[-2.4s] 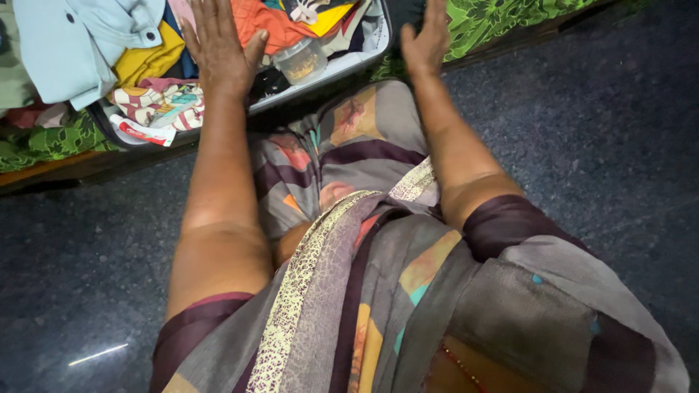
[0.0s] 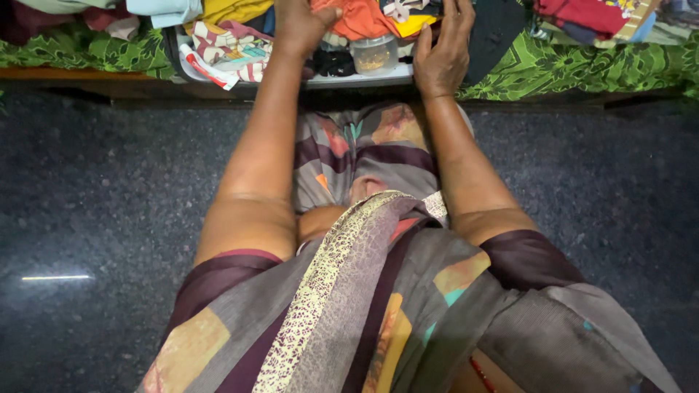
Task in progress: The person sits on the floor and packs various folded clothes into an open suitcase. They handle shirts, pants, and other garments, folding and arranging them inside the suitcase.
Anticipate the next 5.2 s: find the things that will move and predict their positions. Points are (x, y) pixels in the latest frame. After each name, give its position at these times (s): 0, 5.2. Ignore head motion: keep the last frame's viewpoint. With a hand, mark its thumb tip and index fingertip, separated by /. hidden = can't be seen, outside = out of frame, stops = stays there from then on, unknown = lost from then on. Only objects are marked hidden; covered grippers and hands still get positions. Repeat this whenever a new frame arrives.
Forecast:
right hand: (427, 26)/outside (412, 34)/outside

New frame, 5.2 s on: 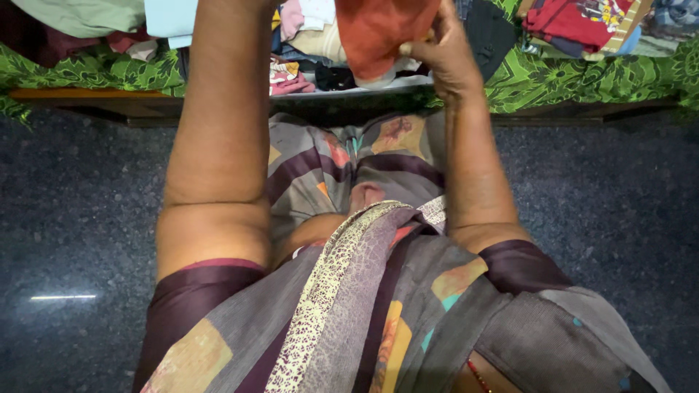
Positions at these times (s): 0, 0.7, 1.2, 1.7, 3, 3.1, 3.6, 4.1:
orange garment: (382, 31) (408, 12) (373, 17) (378, 24) (523, 22) (544, 20) hidden hidden
right hand: (404, 52)/outside outside (461, 0)/outside (437, 32)/outside (552, 5)/outside (568, 4)/outside outside outside

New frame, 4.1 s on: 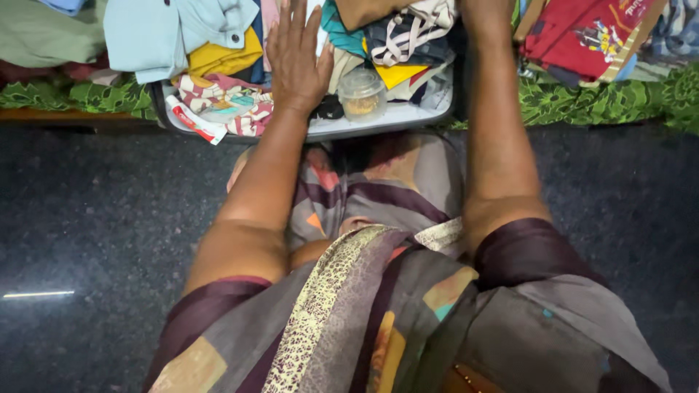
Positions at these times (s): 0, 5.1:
left hand: (330, 48)/(315, 9) (311, 47)/(292, 4)
right hand: outside (429, 70)/(460, 36)

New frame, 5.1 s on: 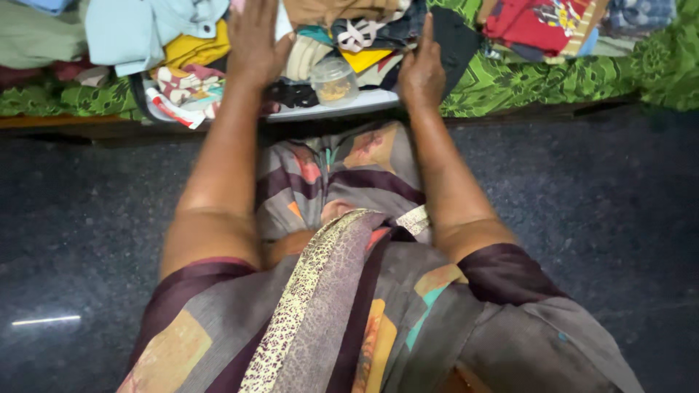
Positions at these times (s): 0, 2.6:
left hand: (293, 33)/outside (307, 35)/(294, 2)

